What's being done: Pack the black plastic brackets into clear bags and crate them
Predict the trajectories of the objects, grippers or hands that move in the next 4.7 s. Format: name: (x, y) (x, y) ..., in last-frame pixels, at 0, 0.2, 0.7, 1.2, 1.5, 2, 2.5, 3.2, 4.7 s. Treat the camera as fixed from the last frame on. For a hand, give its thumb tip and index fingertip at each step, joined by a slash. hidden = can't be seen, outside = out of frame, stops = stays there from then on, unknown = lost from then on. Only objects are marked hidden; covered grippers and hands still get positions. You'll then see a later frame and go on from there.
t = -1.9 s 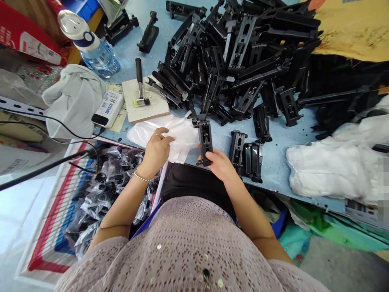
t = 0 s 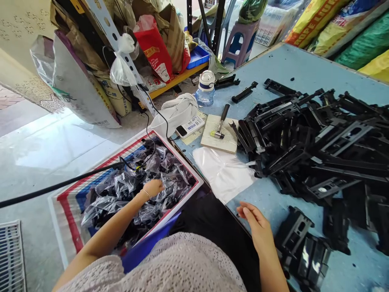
black plastic bracket: (292, 233) (292, 233) (292, 233) (292, 233) (292, 233) (292, 233) (292, 233) (292, 233) (287, 202)
clear plastic bag: (224, 172) (224, 172) (224, 172) (224, 172) (224, 172) (224, 172) (224, 172) (233, 178) (227, 171)
left hand: (168, 187)/(166, 187) (191, 151)/(189, 142) (184, 138)/(182, 123) (183, 138)/(183, 122) (183, 139)/(183, 122) (183, 139)/(182, 122) (227, 183)/(227, 182) (240, 187)/(238, 188) (240, 193)/(245, 188)
right hand: (244, 207)/(240, 204) (243, 207)/(240, 203) (244, 209)/(239, 205) (245, 208)/(240, 205) (245, 208)/(240, 206) (245, 208)/(240, 205) (256, 221)/(250, 214) (251, 197)/(242, 194) (295, 221)/(289, 209)

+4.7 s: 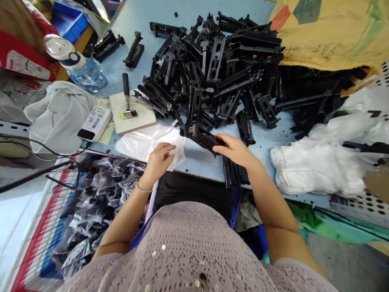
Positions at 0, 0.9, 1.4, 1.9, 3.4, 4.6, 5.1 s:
black plastic bracket: (205, 138) (192, 154) (154, 178) hidden hidden hidden hidden
black plastic bracket: (230, 172) (230, 172) (230, 172) (230, 172) (178, 148) (186, 164) (155, 177)
clear plastic bag: (159, 144) (184, 146) (153, 174) hidden hidden hidden hidden
clear plastic bag: hidden hidden (152, 144) (152, 144) (153, 145) (169, 147) (154, 172)
left hand: (174, 155)/(177, 148) (177, 175)/(192, 164) (144, 203)/(155, 193) (125, 190)/(120, 195) (163, 159)/(154, 158) (168, 168)/(180, 153) (156, 203)/(161, 193)
right hand: (210, 149)/(208, 142) (194, 155)/(193, 159) (182, 182)/(176, 181) (233, 181)/(237, 171) (179, 159)/(179, 159) (188, 168)/(184, 169) (191, 182)/(184, 174)

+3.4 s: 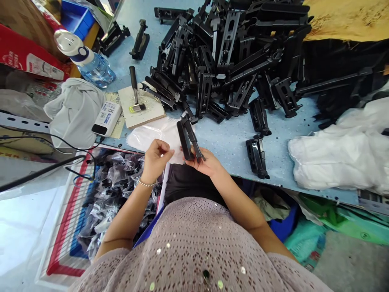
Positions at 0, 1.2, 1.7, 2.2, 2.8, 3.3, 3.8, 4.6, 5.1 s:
black plastic bracket: (189, 140) (197, 156) (168, 169) hidden hidden hidden hidden hidden hidden
black plastic bracket: (258, 157) (258, 157) (258, 157) (253, 162) (201, 138) (200, 134) (193, 161) hidden hidden
clear plastic bag: (163, 138) (179, 139) (165, 165) hidden hidden hidden hidden hidden hidden
clear plastic bag: hidden hidden (162, 137) (162, 137) (165, 136) (168, 137) (174, 137) hidden hidden
left hand: (174, 151)/(165, 151) (179, 161)/(192, 145) (168, 195)/(173, 186) (128, 164)/(124, 163) (182, 145)/(176, 146) (163, 143)/(171, 142) (170, 153)/(179, 132) (148, 204)/(144, 204) (165, 191)/(161, 192)
right hand: (190, 151)/(190, 151) (199, 160)/(195, 162) (203, 175)/(195, 167) (260, 152)/(248, 149) (201, 150)/(197, 151) (203, 145)/(200, 147) (198, 165)/(194, 169) (214, 159)/(208, 154) (258, 122)/(263, 116)

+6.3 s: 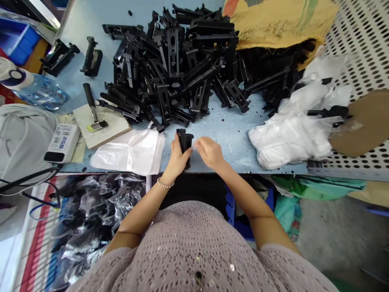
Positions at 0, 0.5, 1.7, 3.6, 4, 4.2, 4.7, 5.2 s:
black plastic bracket: (184, 147) (211, 162) stops
black plastic bracket: (221, 92) hidden (199, 139) (185, 147) (191, 150) (201, 159) stops
black plastic bracket: hidden hidden (202, 103) (202, 103) (198, 103) (201, 112) (178, 153) hidden
left hand: (192, 148)/(184, 137) (191, 152)/(190, 140) (193, 166)/(189, 152) (188, 151)/(183, 139) (193, 158)/(186, 143) (186, 148)/(185, 128) (187, 143)/(183, 126) unknown

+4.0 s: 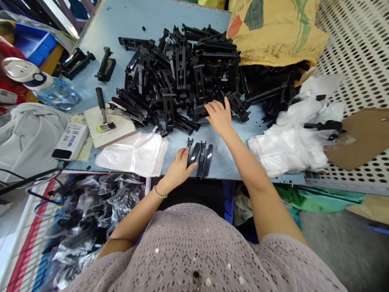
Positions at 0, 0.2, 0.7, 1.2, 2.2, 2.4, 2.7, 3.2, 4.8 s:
black plastic bracket: (193, 155) (203, 163) stops
black plastic bracket: (202, 112) (205, 121) (183, 156) hidden hidden hidden (192, 157) stops
black plastic bracket: hidden hidden (210, 109) (210, 109) (192, 148) (190, 149) (185, 146) (173, 142) (179, 155)
black plastic bracket: (238, 107) (238, 107) (238, 107) (238, 107) (238, 107) (238, 107) (238, 107) (238, 107) (178, 149)
left hand: (194, 163)/(188, 148) (189, 153)/(188, 133) (190, 148)/(187, 132) unknown
right hand: (206, 114)/(205, 104) (206, 124)/(196, 128) (193, 140)/(194, 143) (185, 157)/(188, 165) (202, 144)/(201, 138) (198, 136)/(199, 140) (200, 147)/(200, 147) (200, 136)/(198, 139) (185, 168)/(186, 181)

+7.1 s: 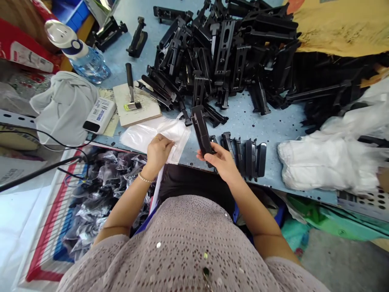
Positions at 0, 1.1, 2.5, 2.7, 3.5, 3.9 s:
black plastic bracket: (232, 152) (232, 152) (228, 145) (227, 144) (230, 159) (230, 159)
black plastic bracket: (215, 146) (215, 146) (215, 146) (215, 146) (194, 142) (184, 137)
black plastic bracket: (202, 134) (193, 135) hidden hidden hidden hidden
left hand: (172, 143)/(172, 146) (155, 141)/(169, 134) unknown
right hand: (204, 155)/(202, 146) (196, 145)/(193, 149) (220, 159)/(222, 155) (219, 156)/(222, 154) (197, 152)/(196, 149) (184, 149)/(183, 148)

